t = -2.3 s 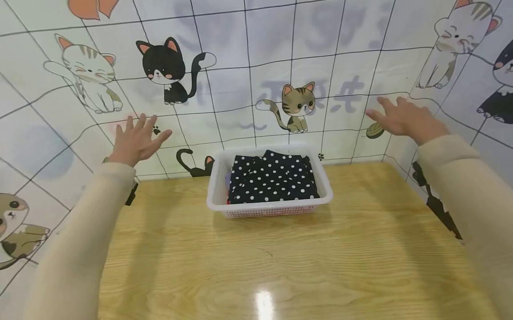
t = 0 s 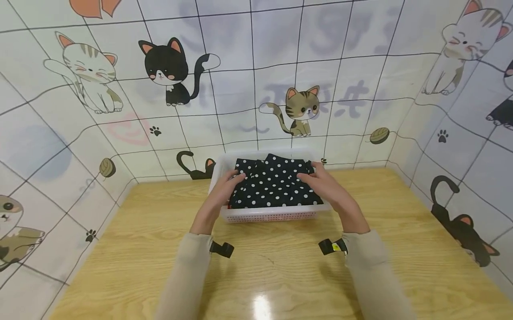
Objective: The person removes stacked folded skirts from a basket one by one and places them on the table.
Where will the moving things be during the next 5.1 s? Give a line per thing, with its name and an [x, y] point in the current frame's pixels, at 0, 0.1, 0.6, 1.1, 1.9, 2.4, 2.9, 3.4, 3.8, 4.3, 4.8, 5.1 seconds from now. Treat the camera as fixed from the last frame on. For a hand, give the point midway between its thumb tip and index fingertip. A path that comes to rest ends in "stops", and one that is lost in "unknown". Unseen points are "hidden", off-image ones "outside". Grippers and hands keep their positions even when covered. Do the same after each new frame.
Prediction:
black polka-dot skirt: [274, 183] [273, 183] [273, 184] [272, 181] [273, 183] [273, 179] [271, 174] [272, 172] [273, 170] [276, 168] [273, 172] [281, 178]
right hand: [309, 168] [308, 169] [303, 171] [299, 172] [300, 169] [300, 166] [302, 164] [303, 160] [305, 157] [308, 151] [306, 154] [315, 158]

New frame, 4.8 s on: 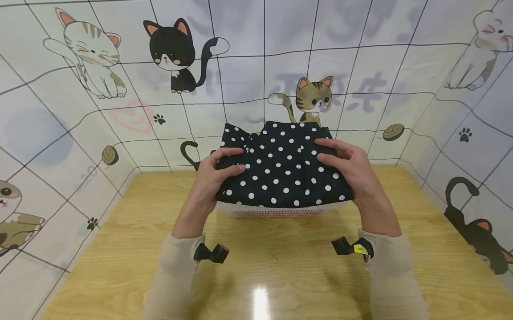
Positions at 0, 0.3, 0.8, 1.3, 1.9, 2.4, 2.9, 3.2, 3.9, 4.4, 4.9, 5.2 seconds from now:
black polka-dot skirt: [282, 167] [291, 173] [283, 179] [248, 183] [208, 172] [171, 172] [161, 174] [156, 186] [170, 200] [172, 201] [172, 196] [172, 194]
left hand: [247, 160] [253, 164] [243, 172] [210, 176] [166, 166] [131, 167] unknown
right hand: [318, 149] [328, 154] [320, 159] [279, 174] [245, 165] [224, 165] [198, 179] [189, 191] [198, 209] [201, 218] [200, 215] [200, 222]

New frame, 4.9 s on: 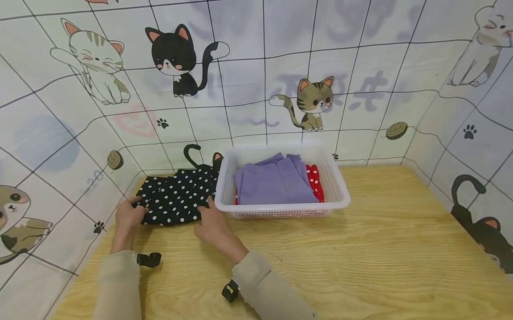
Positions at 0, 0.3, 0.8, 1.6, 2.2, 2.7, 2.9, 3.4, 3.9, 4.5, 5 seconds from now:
left hand: [144, 204] [146, 200] [147, 207] [150, 203] [159, 183] [198, 170] [217, 168] [247, 175] [256, 180] [257, 187] [259, 187]
right hand: [203, 217] [204, 224] [201, 221] [198, 222] [190, 202] [243, 175] [266, 176] [301, 168] [303, 176] [304, 180] [304, 180]

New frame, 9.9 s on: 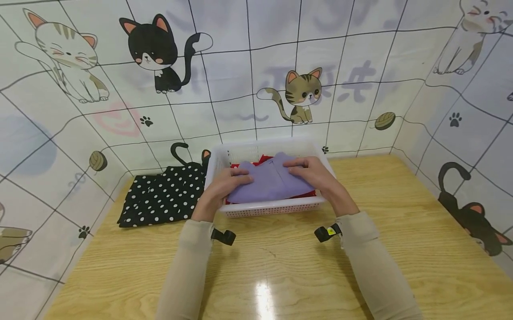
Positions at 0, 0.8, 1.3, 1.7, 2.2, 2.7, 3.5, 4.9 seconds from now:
purple folded skirt: [269, 180] [269, 173] [269, 167] [270, 164] [276, 162] [295, 165] [347, 175] [393, 175]
left hand: [255, 176] [252, 164] [248, 157] [249, 154] [252, 152] [266, 158] [319, 173] [379, 178]
right hand: [290, 167] [292, 164] [295, 157] [297, 153] [301, 149] [316, 152] [370, 164] [418, 164]

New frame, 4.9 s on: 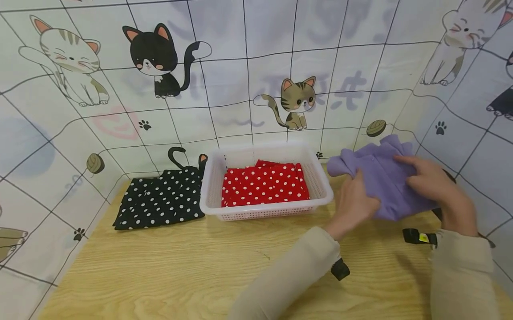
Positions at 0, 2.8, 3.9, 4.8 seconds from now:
purple folded skirt: [383, 179] [371, 191] stops
left hand: [370, 181] [358, 200] [311, 166] [233, 153]

